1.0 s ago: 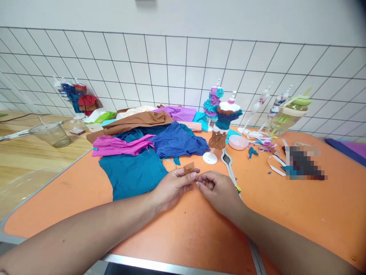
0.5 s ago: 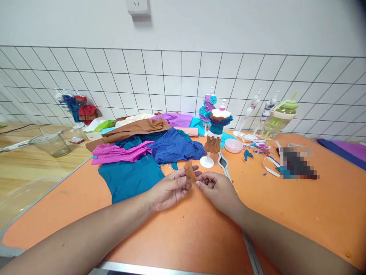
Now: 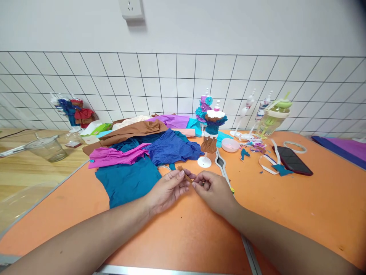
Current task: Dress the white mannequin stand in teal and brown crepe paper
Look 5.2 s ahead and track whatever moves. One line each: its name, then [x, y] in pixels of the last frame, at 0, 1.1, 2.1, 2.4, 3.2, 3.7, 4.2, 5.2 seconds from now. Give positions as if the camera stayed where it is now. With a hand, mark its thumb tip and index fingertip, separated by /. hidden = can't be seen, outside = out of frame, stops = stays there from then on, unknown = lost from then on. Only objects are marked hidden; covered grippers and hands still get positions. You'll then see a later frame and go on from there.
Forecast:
small brown crepe paper strip: [186, 176] [185, 185] [189, 193] [188, 191] [189, 187] [192, 190] [192, 190] hidden
black and yellow snips: [232, 190] [204, 183] [197, 190] [208, 181] [206, 178] [208, 173] [197, 187] hidden
white tape roll: hidden hidden [157, 175] [157, 175] [157, 175] [165, 184] [181, 164] [181, 169]
left hand: [185, 173]/[188, 174] [186, 185]/[192, 172] [190, 190]/[196, 171] [189, 193]/[195, 168] [183, 184]/[186, 176] [160, 193]/[160, 195] [182, 176]/[189, 167] [190, 183]/[182, 158]
right hand: [195, 184]/[194, 185] [206, 179]/[212, 190] [198, 189]/[204, 194] [206, 180]/[215, 184] [199, 185]/[200, 188] [203, 178]/[200, 169] [202, 184]/[198, 180] [190, 191]/[189, 197]

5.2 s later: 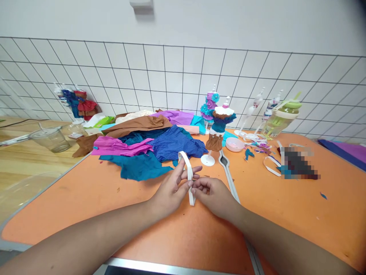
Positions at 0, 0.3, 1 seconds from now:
white tape roll: [185, 165] [186, 168] [190, 178]
left hand: [194, 180]/[187, 154] [197, 179]/[192, 161] [197, 191]/[204, 181]
right hand: [193, 188]/[192, 194] [202, 182]/[196, 180] [202, 183]/[200, 186]

